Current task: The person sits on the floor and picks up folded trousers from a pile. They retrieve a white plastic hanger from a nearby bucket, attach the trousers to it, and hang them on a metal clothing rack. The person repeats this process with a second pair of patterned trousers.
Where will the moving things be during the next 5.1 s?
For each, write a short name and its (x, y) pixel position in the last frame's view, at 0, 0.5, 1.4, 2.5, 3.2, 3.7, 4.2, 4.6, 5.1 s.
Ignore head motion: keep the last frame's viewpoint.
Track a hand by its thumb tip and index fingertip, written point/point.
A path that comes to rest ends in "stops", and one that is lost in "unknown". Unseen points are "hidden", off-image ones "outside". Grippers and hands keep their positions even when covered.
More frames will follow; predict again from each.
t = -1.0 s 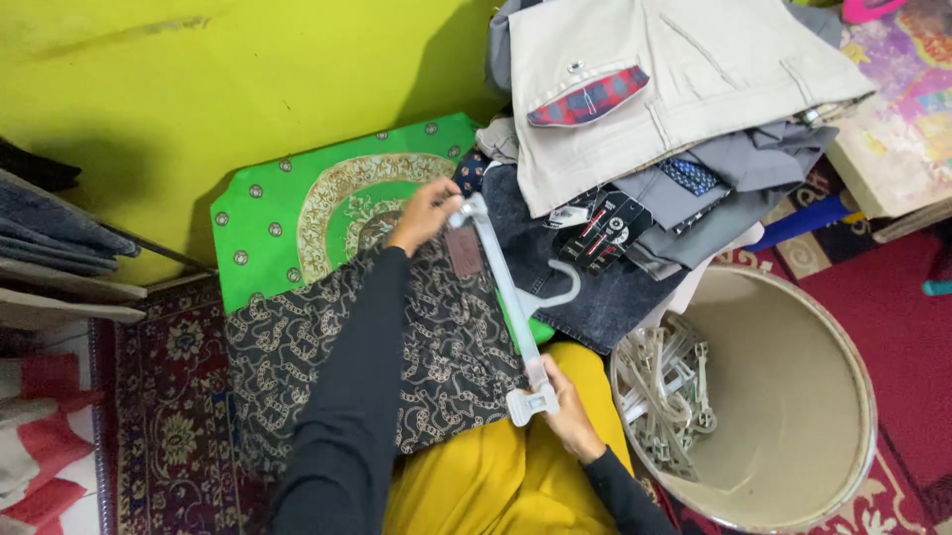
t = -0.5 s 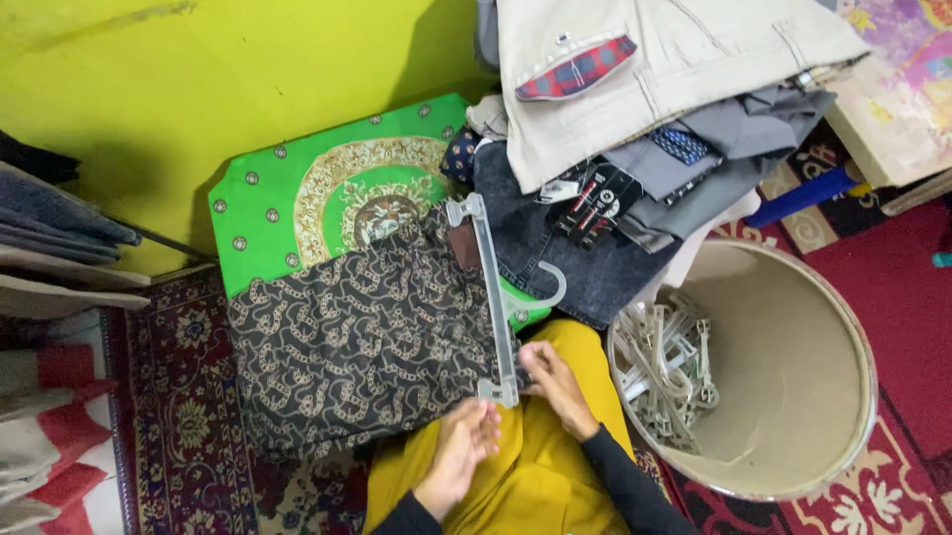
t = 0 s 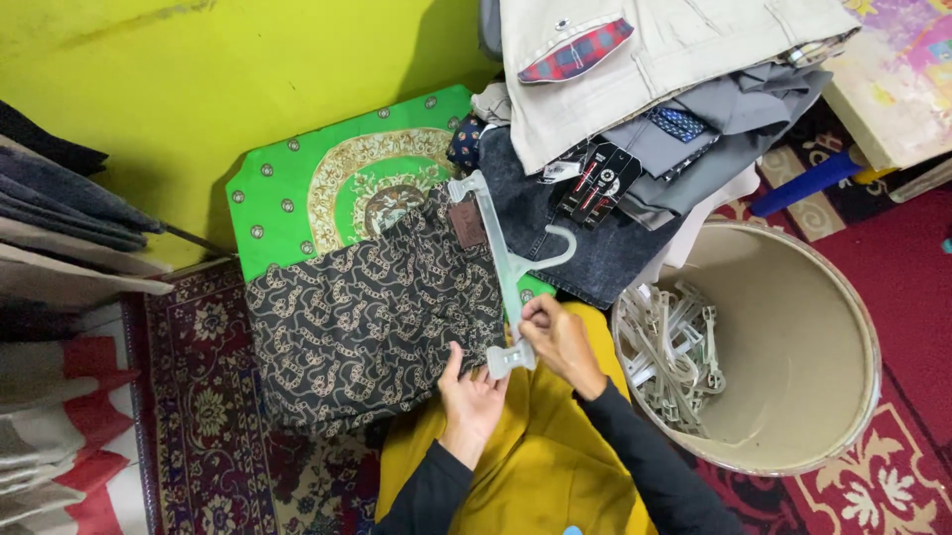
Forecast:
left hand: (454, 346)/(483, 352) (490, 374)/(494, 387) (500, 373)/(501, 373) (512, 371)/(495, 384) (511, 375)/(496, 383) (501, 377)/(506, 374) (481, 371)/(483, 367) (492, 364)/(493, 380) (490, 368)/(495, 376)
right hand: (522, 328)/(523, 319) (534, 314)/(528, 317) (553, 352)/(551, 347) (549, 351)/(553, 349) (546, 358)/(550, 349) (541, 353)/(545, 350) (540, 350)/(542, 347) (534, 349)/(538, 347) (531, 352)/(534, 353)

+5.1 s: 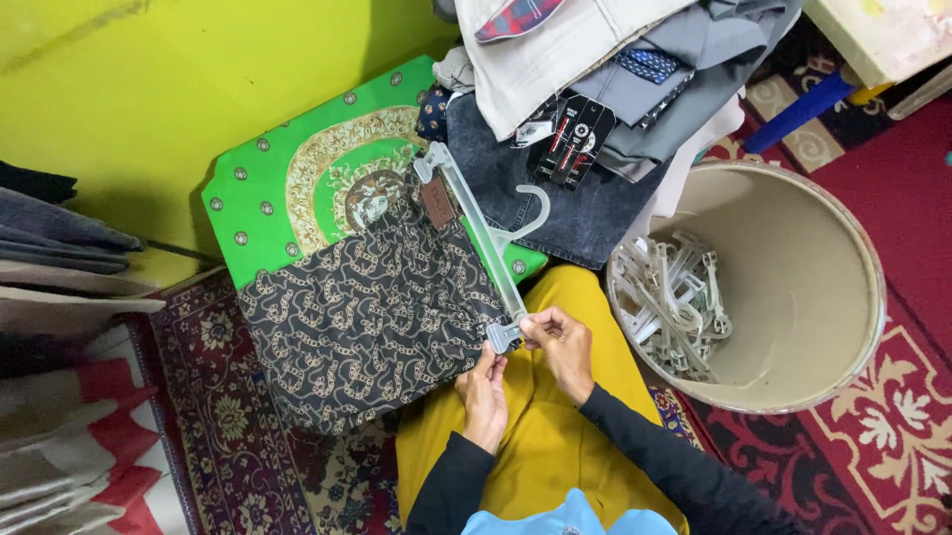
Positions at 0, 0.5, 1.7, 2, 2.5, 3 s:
black chain-patterned trousers: (369, 315) (376, 321) (349, 312) (282, 307) (334, 224) outside
white plastic clip hanger: (482, 238) (484, 236) (399, 163) (342, 136) outside outside
left hand: (487, 345)/(493, 353) (498, 359)/(509, 369) (137, 162)/(149, 130) outside outside outside
right hand: (524, 325)/(528, 326) (503, 327)/(512, 299) (533, 284)/(545, 232) (537, 245)/(545, 189) (568, 38)/outside outside

